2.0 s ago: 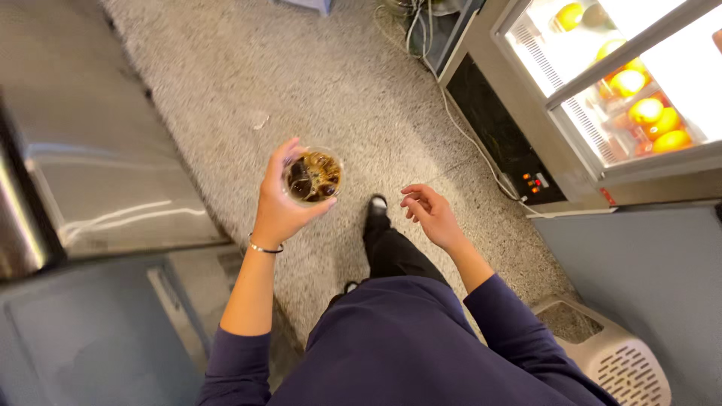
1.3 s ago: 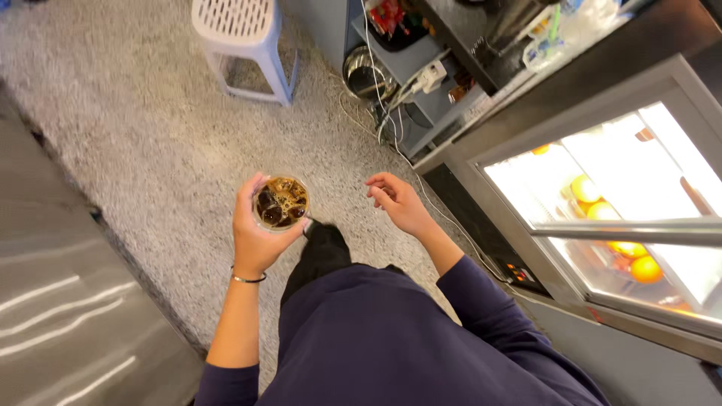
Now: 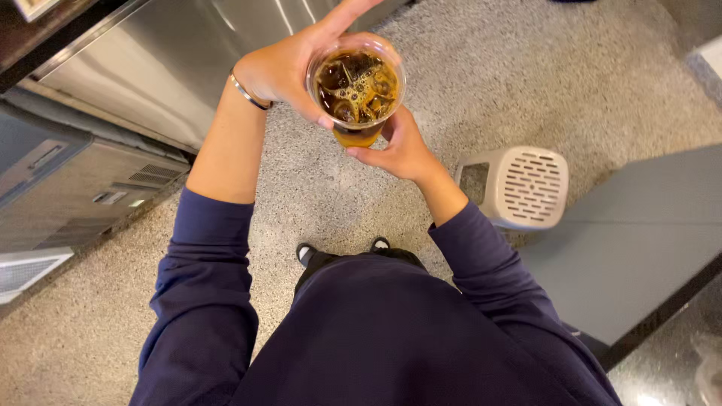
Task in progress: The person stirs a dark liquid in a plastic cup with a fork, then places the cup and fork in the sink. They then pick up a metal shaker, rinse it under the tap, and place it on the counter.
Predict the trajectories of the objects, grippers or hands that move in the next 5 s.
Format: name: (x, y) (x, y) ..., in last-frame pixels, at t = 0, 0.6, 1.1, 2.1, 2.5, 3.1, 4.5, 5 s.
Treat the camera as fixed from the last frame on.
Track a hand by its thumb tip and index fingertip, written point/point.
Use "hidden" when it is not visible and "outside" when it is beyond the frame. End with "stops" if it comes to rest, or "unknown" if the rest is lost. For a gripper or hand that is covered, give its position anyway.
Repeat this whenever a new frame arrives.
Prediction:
clear plastic cup of iced dark drink: (357, 88) (257, 53) (129, 36) outside outside outside outside outside
left hand: (329, 132)/(377, 1) (288, 87)/(215, 2) (138, 67)/outside (26, 290)/outside outside outside outside outside
right hand: (349, 156)/(356, 94) (258, 116)/(287, 51) (257, 100)/(247, 81) (227, 174)/(228, 176) (48, 261)/(55, 262) outside outside outside

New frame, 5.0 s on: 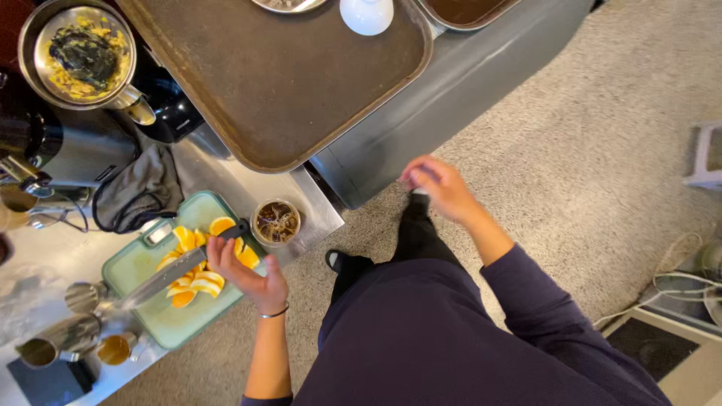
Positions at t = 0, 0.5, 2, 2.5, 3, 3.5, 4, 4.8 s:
clear plastic cup of iced dark drink: (276, 222) (276, 222) (276, 222) (276, 222) (276, 222) (276, 222) (276, 222) (268, 197)
long metal bar spoon with fork end: hidden hidden outside outside (527, 137) (433, 202) (323, 96) (257, 188)
left hand: (274, 249)/(231, 238) (443, 99)/(438, 93) outside outside (529, 114)/(528, 96) (443, 221)/(435, 219) (330, 218)/(276, 228) (293, 214)/(240, 184)
right hand: (414, 172)/(407, 175) (579, 15)/(565, 19) outside outside (554, 92)/(542, 131) (448, 214)/(433, 215) (332, 89)/(322, 93) (259, 194)/(240, 185)

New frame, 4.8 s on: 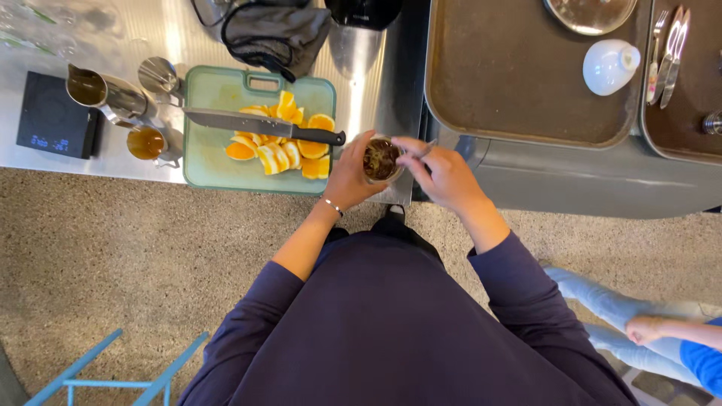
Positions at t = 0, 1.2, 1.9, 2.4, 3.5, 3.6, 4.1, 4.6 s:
long metal bar spoon with fork end: (408, 156) (389, 150) (395, 155) (395, 160) (396, 162) (394, 160) (398, 162) (406, 164)
left hand: (386, 189)/(371, 133) (371, 181)/(352, 143) (371, 182)/(354, 145) (370, 181)/(352, 143) (368, 180)/(360, 149) (371, 179)/(361, 146) (384, 178)/(372, 147) (389, 168)/(388, 154)
right hand: (405, 161)/(396, 142) (391, 145)/(382, 138) (394, 152)/(379, 144) (394, 156)/(379, 149) (396, 161)/(385, 152) (390, 159)/(378, 160) (391, 162)/(389, 151) (393, 173)/(388, 161)

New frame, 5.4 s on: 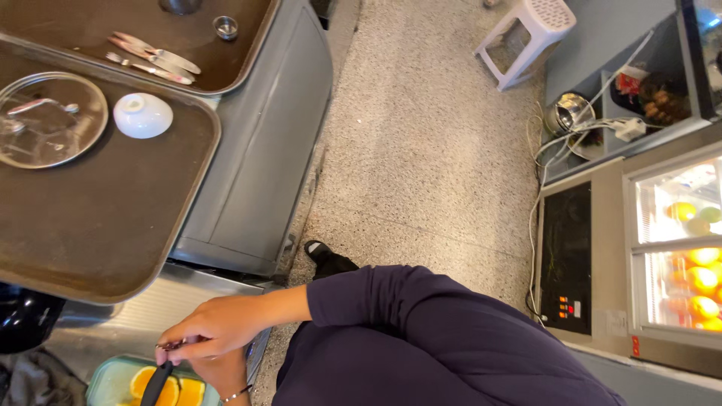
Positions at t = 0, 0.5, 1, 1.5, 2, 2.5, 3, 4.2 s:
clear plastic cup of iced dark drink: (204, 345) (215, 362) (189, 367) (191, 361) (192, 341) (187, 344) (189, 338) (194, 338)
long metal bar spoon with fork end: (178, 343) (179, 358) (179, 375) (168, 373) (151, 373) (145, 364) stops
left hand: (228, 319)/(201, 318) (239, 347)/(191, 352) (219, 350)/(168, 360) (217, 346)/(162, 363) (216, 349)/(166, 360) (208, 357)/(159, 365) (211, 350)/(164, 359) (217, 348)/(170, 354)
right hand: (179, 357)/(166, 360) (181, 385)/(155, 393) (187, 376)/(171, 383) (164, 373)/(158, 383) (148, 374)/(128, 384) (140, 361)/(133, 362) (129, 365)/(112, 369) (132, 363)/(122, 368)

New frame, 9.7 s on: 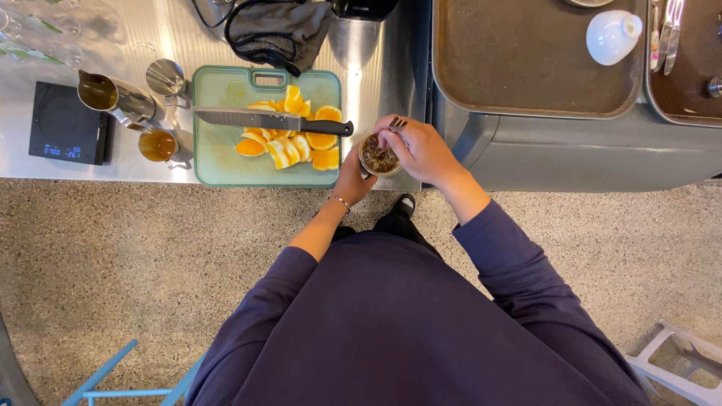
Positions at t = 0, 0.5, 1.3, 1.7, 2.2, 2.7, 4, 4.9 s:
long metal bar spoon with fork end: (388, 135) (394, 142) (428, 129) (414, 125) (392, 150) (401, 147) (394, 142) (394, 140)
right hand: (386, 133)/(377, 132) (394, 141)/(387, 140) (434, 109)/(424, 108) (413, 122)/(404, 118) (388, 143)/(380, 139) (404, 146)/(395, 130) (395, 140)/(386, 135) (397, 137)/(387, 135)

